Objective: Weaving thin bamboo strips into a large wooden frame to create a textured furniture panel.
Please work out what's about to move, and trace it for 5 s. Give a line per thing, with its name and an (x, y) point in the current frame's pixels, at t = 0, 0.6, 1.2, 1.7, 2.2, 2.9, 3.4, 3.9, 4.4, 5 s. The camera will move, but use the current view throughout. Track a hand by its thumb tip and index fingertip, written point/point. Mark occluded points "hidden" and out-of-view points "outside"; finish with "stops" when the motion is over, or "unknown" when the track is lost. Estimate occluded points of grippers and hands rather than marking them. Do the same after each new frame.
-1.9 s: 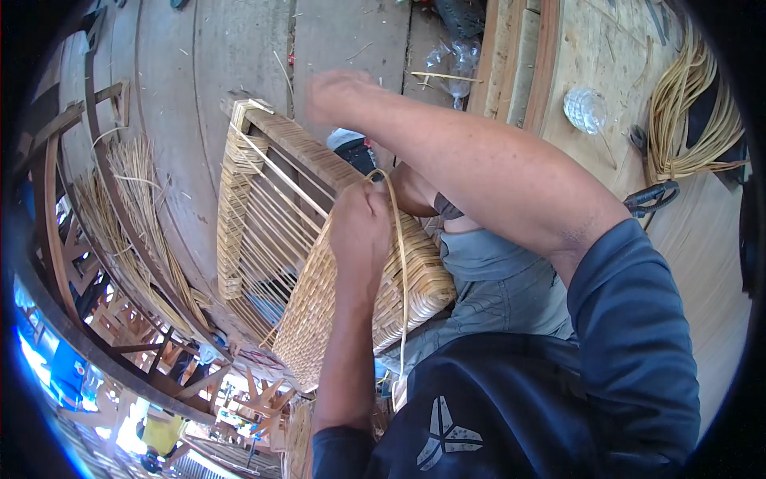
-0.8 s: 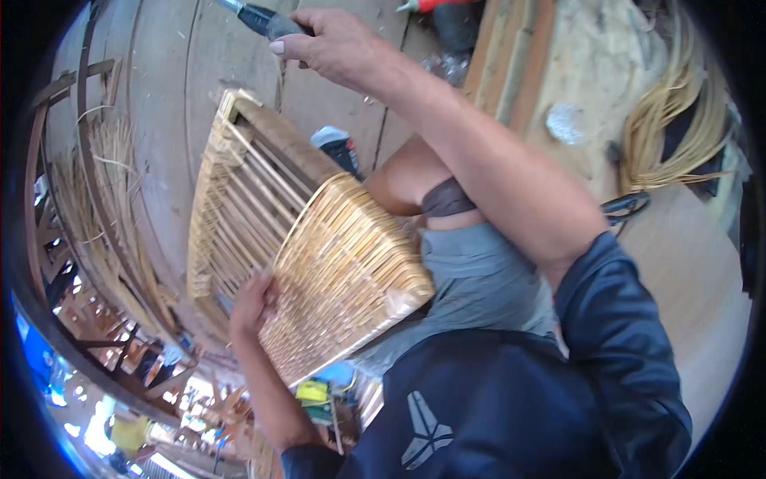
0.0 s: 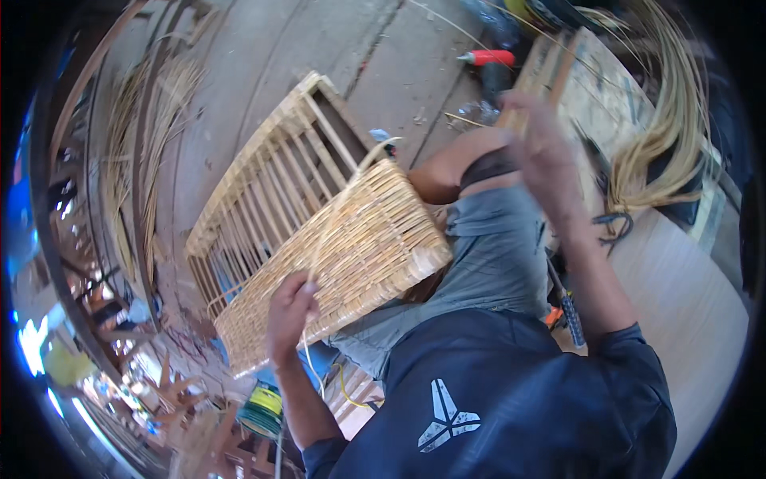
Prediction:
wooden frame with woven bamboo panel: (314, 228) (314, 228) (314, 228) (314, 228) (324, 234) (321, 236) (310, 247) (298, 251) (280, 265) (286, 261)
thin bamboo strip: (317, 251) (272, 386) (349, 241) (412, 115) (439, 124) (403, 132) (372, 146) (362, 153) (329, 173) (301, 193)
left hand: (311, 287)/(314, 279) (310, 289)/(318, 291) (334, 266)/(335, 265) (328, 209)/(332, 213) (355, 152)/(350, 152) (325, 171)/(322, 166) (300, 189)/(300, 188) (294, 194)/(296, 195) (263, 209)/(260, 204) (248, 232)/(250, 229)
right hand: (513, 142)/(515, 113) (311, 258)/(305, 231) (362, 211)/(345, 200) (372, 160)/(377, 155) (380, 143)/(387, 141) (349, 164)/(348, 161) (316, 177)/(326, 171) (313, 168)/(311, 160) (279, 204)/(290, 196) (259, 225)/(261, 217)

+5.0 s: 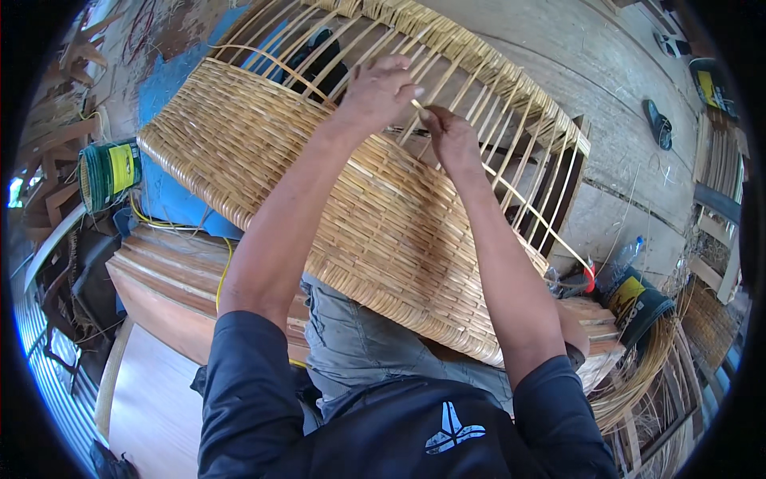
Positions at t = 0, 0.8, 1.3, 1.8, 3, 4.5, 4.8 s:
wooden frame with woven bamboo panel: (365, 150) (393, 166) (393, 166) (393, 166) (378, 161) (383, 143) (393, 151)
thin bamboo strip: (509, 188) (400, 137) (459, 155) (377, 142) (433, 158) (434, 158) (441, 166)
left hand: (412, 94)/(405, 88) (200, 42)/(203, 30) (343, 101)/(319, 94) (211, 59)/(195, 55) (328, 102)/(324, 91) (265, 72)/(252, 66) (290, 82)/(276, 75)
right hand: (434, 114)/(438, 110) (568, 208)/(577, 199) (560, 242)/(554, 254) (544, 248)/(551, 243) (509, 255)/(523, 246) (533, 239)/(521, 228) (537, 245)/(527, 237)

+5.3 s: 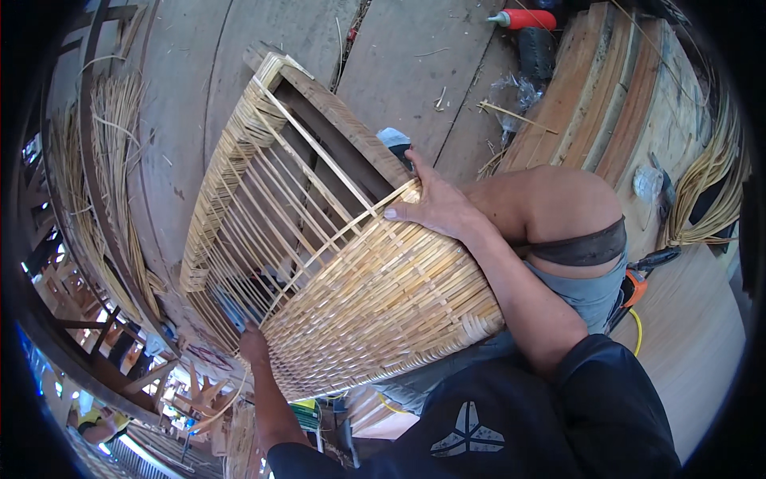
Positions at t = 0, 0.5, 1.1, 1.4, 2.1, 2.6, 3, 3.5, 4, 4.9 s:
wooden frame with woven bamboo panel: (333, 245) (327, 247) (334, 240) (335, 243) (324, 238) (336, 241) (334, 248) (339, 236) (340, 239) (320, 255)
thin bamboo strip: (305, 268) (308, 261) (327, 245) (313, 270) (320, 281) (304, 283) (308, 275) (305, 271) (301, 278) (291, 289)
hammer with wrapped handle: (609, 323) (609, 323) (609, 323) (609, 323) (609, 323) (606, 297) (658, 265) (501, 110) (489, 107) (485, 241)
left hand: (249, 321)/(254, 335) (245, 323)/(252, 338) (287, 262)/(282, 251) (375, 201)/(369, 202) (357, 195)/(367, 199) (354, 192)/(352, 194) (370, 194)/(368, 197) (379, 191)/(376, 201) (375, 192)/(374, 205) (374, 188)/(371, 197)
right hand: (389, 214)/(412, 156) (431, 159)/(420, 156) (427, 162)/(424, 162) (425, 160)/(419, 164) (545, 222)/(534, 189) (598, 289)/(599, 280) (671, 208)/(661, 196) (448, 130)/(467, 131) (435, 135)/(456, 131) (457, 198)/(448, 207)

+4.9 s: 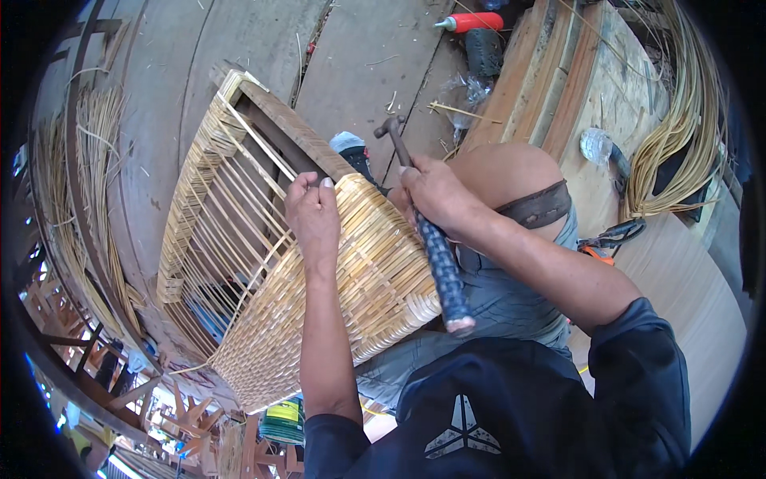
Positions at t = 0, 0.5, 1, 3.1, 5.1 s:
wooden frame with woven bamboo panel: (281, 251) (280, 261) (261, 292) (279, 234) (293, 264)
thin bamboo strip: (254, 281) (251, 287) (255, 288) (253, 239) (268, 274)
knife with dark handle: (619, 160) (619, 160) (619, 160) (619, 160) (242, 235)
hammer with wrapped handle: (424, 222) (418, 234) (384, 195) (619, 226) hidden
left hand: (325, 185)/(325, 195) (329, 185)/(330, 194) (241, 308)/(233, 304) (211, 308)/(209, 311) (226, 303)/(231, 308)
right hand: (399, 187)/(392, 197) (382, 201)/(388, 192) (354, 165)/(379, 171) (622, 223)/(621, 212) (253, 186)/(273, 189)

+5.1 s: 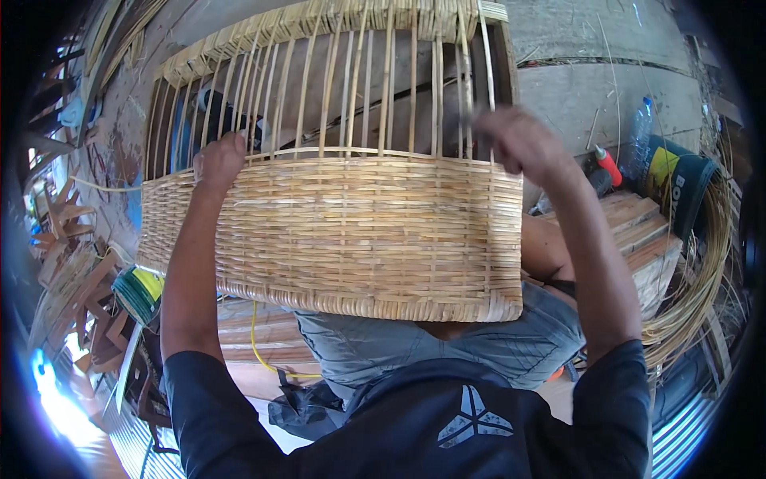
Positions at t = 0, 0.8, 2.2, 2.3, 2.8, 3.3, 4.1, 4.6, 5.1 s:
wooden frame with woven bamboo panel: (341, 168) (326, 166) (318, 141) (347, 132) (313, 132) (310, 149) (304, 251) (274, 296) (195, 475)
thin bamboo strip: (293, 151) (231, 166) (204, 317) (204, 327) stops
knife with dark handle: (469, 123) (381, 116) (545, 228) (605, 208) (609, 189) (591, 135) (501, 173) (578, 259) (562, 326)
left hand: (240, 135)/(234, 144) (247, 135)/(239, 141) (160, 287)/(146, 286) (182, 257)/(169, 265) (153, 248)/(169, 243) (150, 336)/(161, 326) (300, 423)/(299, 398) (314, 420)/(301, 403) outside
right hand: (498, 106)/(496, 123) (396, 86)/(405, 110) (538, 257)/(540, 246) (588, 240)/(586, 231) (605, 210)/(597, 208) (578, 145)/(572, 148) (500, 195)/(512, 188) (559, 277)/(567, 260) (559, 336)/(568, 335)

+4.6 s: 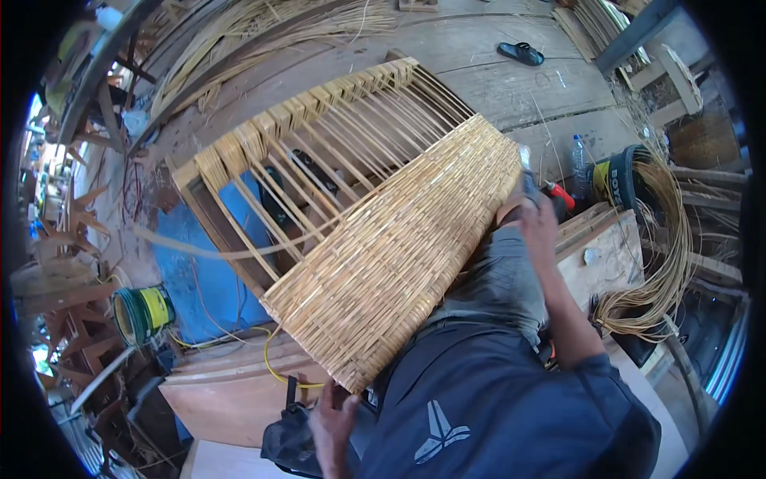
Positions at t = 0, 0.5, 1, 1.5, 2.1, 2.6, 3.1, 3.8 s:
wooden frame with woven bamboo panel: (353, 222) (279, 246) (352, 212) (350, 202) (358, 202) (355, 207) (358, 211) (362, 205)
thin bamboo strip: (281, 247) (281, 247) (281, 247) (281, 247) (312, 212) (495, 155) (483, 156) (483, 156)
thin bamboo strip: hidden hidden hidden hidden hidden hidden (323, 247) (313, 199)
knife with dark handle: (529, 183) (561, 302) (572, 297) (564, 291) hidden hidden hidden hidden
left hand: (349, 396)/(334, 383) (206, 427)/(320, 475) (298, 321)/(282, 305) (327, 317)/(321, 303) (416, 287)/(417, 277) (480, 177)/(460, 153) (461, 222)/(445, 199) (193, 301)/(193, 293)
right hand: (527, 205)/(529, 200) (563, 316)/(571, 314) (564, 307)/(576, 311) (573, 274)/(582, 268) (361, 181)/(349, 177) (507, 152)/(510, 163) (351, 217)/(350, 216) (438, 105)/(437, 111)

